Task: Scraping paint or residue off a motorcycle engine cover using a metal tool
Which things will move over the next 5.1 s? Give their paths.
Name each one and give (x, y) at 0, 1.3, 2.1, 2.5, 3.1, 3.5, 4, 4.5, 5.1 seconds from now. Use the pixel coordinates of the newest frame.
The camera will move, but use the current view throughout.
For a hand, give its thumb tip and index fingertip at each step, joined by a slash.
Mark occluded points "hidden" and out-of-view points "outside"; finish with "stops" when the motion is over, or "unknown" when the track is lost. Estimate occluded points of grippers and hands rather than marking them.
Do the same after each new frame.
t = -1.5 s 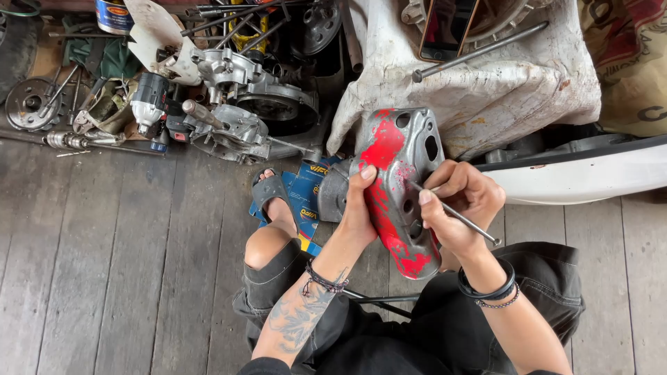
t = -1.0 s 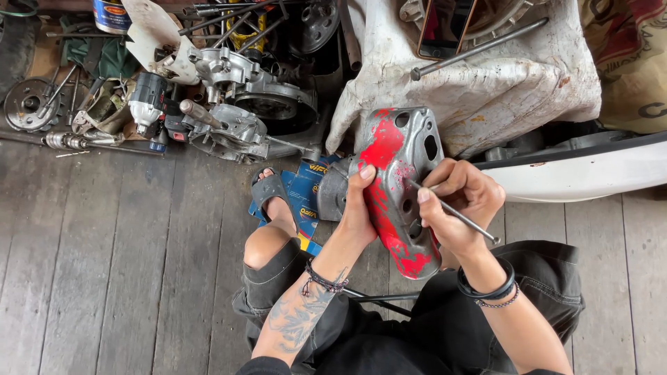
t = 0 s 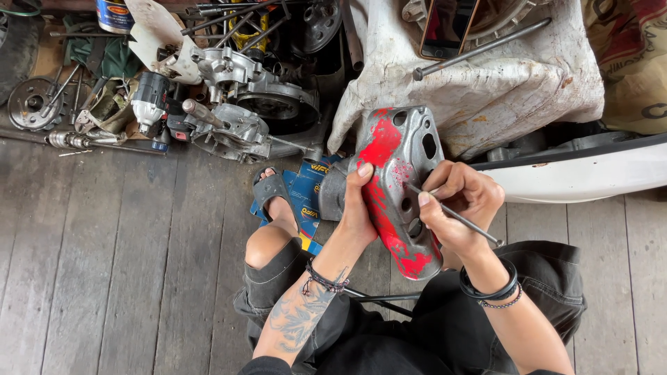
red and silver metal engine cover: (400, 190) (389, 178) (395, 162) (390, 164) (361, 167) (351, 171) (352, 174) (325, 162) (347, 186)
long steel nail scraper: (454, 214) (578, 134) (448, 196) (462, 180) (477, 155) (504, 61) hidden hidden (465, 65)
left hand: (374, 155)/(402, 165) (423, 190)/(395, 134) (418, 191)/(374, 121) (408, 194)/(365, 124) (372, 172)/(342, 124) (328, 150)/(323, 149) (318, 149)/(337, 141) (277, 150)/(298, 140) (304, 146)/(337, 155)
right hand: (417, 189)/(441, 205) (585, 144)/(568, 105) (430, 202)/(429, 189) (460, 187)/(453, 178) (468, 162)/(473, 155) (511, 51)/(505, 52) (485, 57)/(481, 61) unknown

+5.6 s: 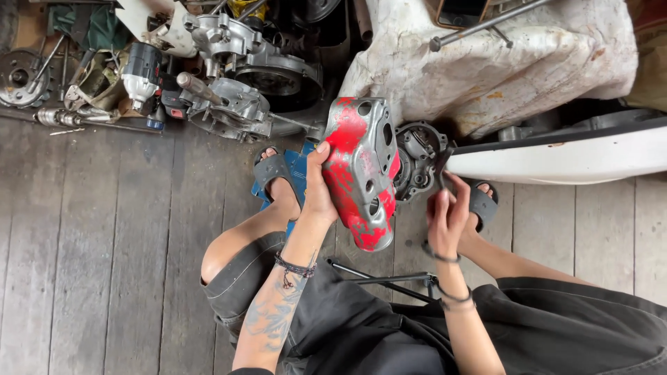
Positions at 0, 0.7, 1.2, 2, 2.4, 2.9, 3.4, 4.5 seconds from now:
red and silver metal engine cover: (361, 172) (371, 183) (378, 180) (377, 173) (374, 183) (376, 187) (371, 189) (369, 181)
small dark brush: (443, 177) (404, 206) (451, 205) (414, 205) (437, 205) (456, 174) (435, 203) (429, 234)
left hand: (328, 134)/(351, 149) (350, 145)/(363, 155) (350, 141)/(369, 155) (353, 155)/(367, 147) (345, 143)/(363, 150) (351, 151)/(366, 150) (341, 147)/(366, 159) (341, 148)/(354, 152)
right hand: (439, 193)/(440, 177) (401, 205)/(394, 194) (453, 210)/(449, 201) (405, 200)/(407, 204) (423, 174)/(433, 185) (435, 167)/(444, 164) (414, 200)/(419, 210) (413, 226)/(417, 225)

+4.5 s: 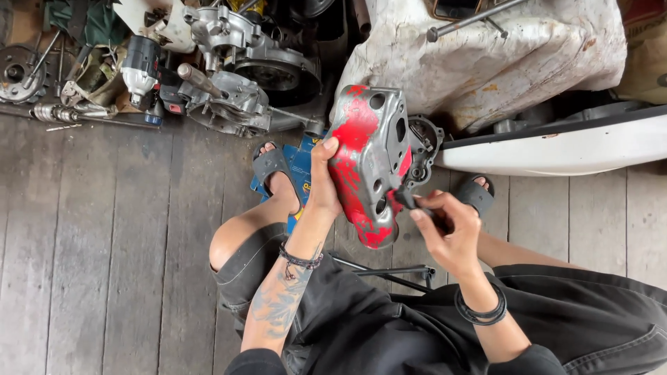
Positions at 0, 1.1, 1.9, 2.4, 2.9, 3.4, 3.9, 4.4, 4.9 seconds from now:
red and silver metal engine cover: (370, 164) (344, 151) (368, 158) (408, 173) (423, 161) stops
long steel nail scraper: (492, 23) hidden (507, 30) (546, 170) (468, 197) stops
small dark brush: (429, 213) (424, 144) hidden hidden hidden hidden hidden hidden hidden
left hand: (342, 131)/(355, 136) (284, 116)/(311, 114) (324, 120)/(351, 110) (361, 133)/(398, 128) (374, 150)/(417, 131) (371, 156)/(412, 136) (372, 157)/(412, 137) (372, 159)/(413, 138) (375, 163)/(414, 142)
right hand: (413, 205)/(417, 204) (427, 158)/(429, 142) (490, 35)/(501, 10) (558, 137)/(558, 138) (440, 170)/(471, 186) (436, 174)/(475, 194) (436, 174)/(475, 196) (440, 172)/(478, 197) (440, 171)/(479, 195)

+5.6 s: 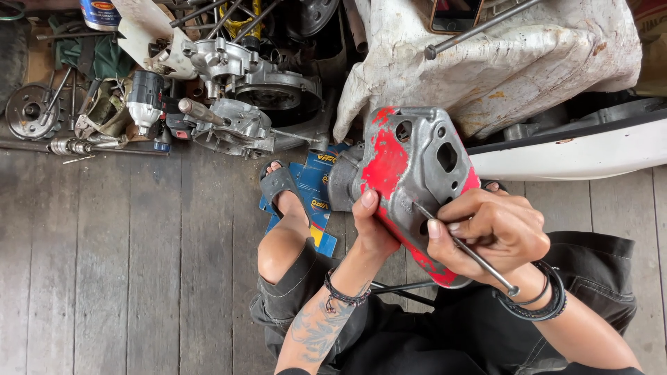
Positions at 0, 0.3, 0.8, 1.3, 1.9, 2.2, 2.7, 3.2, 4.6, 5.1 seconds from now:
red and silver metal engine cover: (419, 193) (420, 194) (420, 194) (420, 193) (417, 192) (390, 189) (341, 189) (369, 189) (423, 183) (420, 182)
long steel nail scraper: (464, 247) (464, 247) (469, 246) (471, 242) (494, 234) (579, 181) hidden hidden hidden hidden
left hand: (371, 193)/(411, 167) (371, 192)/(411, 167) (373, 193)/(414, 167) (372, 192)/(413, 166) (369, 193)/(416, 174) (332, 183)/(364, 151) (267, 163)/(302, 141) (296, 160)/(341, 147) (402, 178)/(409, 155) (401, 189)/(405, 148)
right hand: (430, 216)/(473, 240) (431, 215)/(473, 239) (434, 212)/(477, 237) (436, 211)/(476, 235) (468, 207)/(485, 221) (548, 140)/(565, 124) (401, 176)/(410, 174) (412, 181)/(415, 184) (460, 205)/(473, 233) (459, 215)/(474, 243)

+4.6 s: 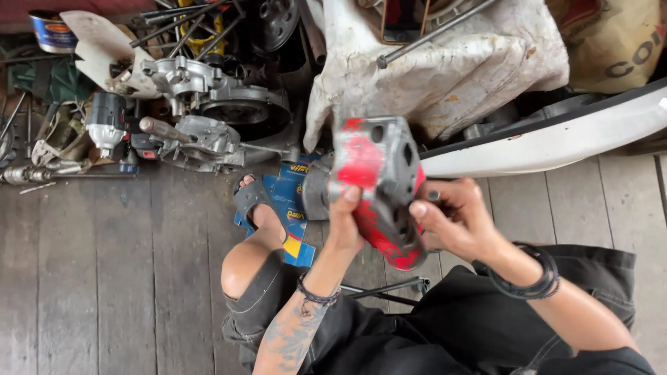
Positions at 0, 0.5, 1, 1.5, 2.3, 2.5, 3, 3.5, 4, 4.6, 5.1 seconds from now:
red and silver metal engine cover: (379, 187) (374, 187) (369, 184) (366, 185) (348, 201) (352, 206) (346, 195) (334, 210) (364, 203) (401, 198) (400, 182)
long steel nail scraper: hidden hidden hidden hidden hidden hidden hidden (481, 133) (443, 173) (518, 162) (444, 250)
small dark brush: (417, 210) (419, 215) (416, 215) (421, 220) (480, 185) hidden hidden hidden hidden hidden hidden
left hand: (358, 185)/(365, 162) (356, 195)/(359, 155) (357, 199)/(360, 149) (335, 178)/(360, 162) (275, 193)/(334, 131) (276, 193)/(331, 138) (270, 180)/(312, 159) (255, 189)/(323, 132) (281, 204)/(319, 140) (369, 222)/(337, 165) (343, 200)/(323, 181)
right hand: (413, 206)/(428, 231) (412, 215)/(429, 241) (412, 217)/(427, 245) (418, 218)/(434, 244) (475, 174)/(476, 194) (405, 174)/(404, 183) (381, 146)/(389, 147) (489, 127)/(461, 125) (469, 179)/(426, 159) (519, 161)/(483, 149) (421, 224)/(445, 236)

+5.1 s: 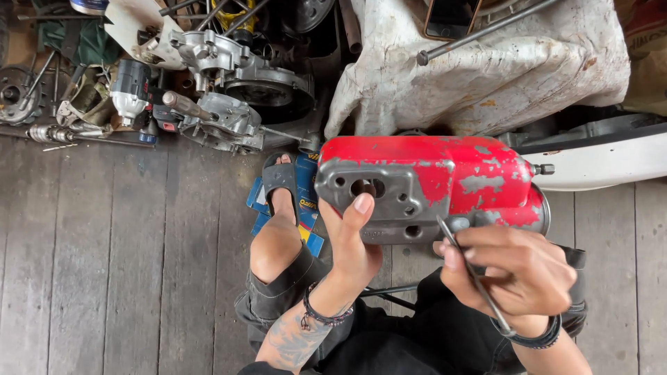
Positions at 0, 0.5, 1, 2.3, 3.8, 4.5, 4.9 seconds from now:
red and silver metal engine cover: (429, 190) (431, 198) (434, 209) (436, 218) (426, 229) stops
long steel nail scraper: (474, 275) (503, 254) (522, 282) (518, 280) (511, 285) (512, 282) (514, 278)
left hand: (366, 203)/(346, 178) (402, 202)/(388, 175) (402, 206)/(396, 184) (414, 217)/(381, 156) (400, 220)/(382, 171) stops
right hand: (451, 243)/(477, 259) (474, 223)/(482, 232) (487, 251)/(501, 259) (465, 249)/(488, 261) (457, 251)/(490, 269) (460, 249)/(493, 268) (462, 244)/(490, 264)

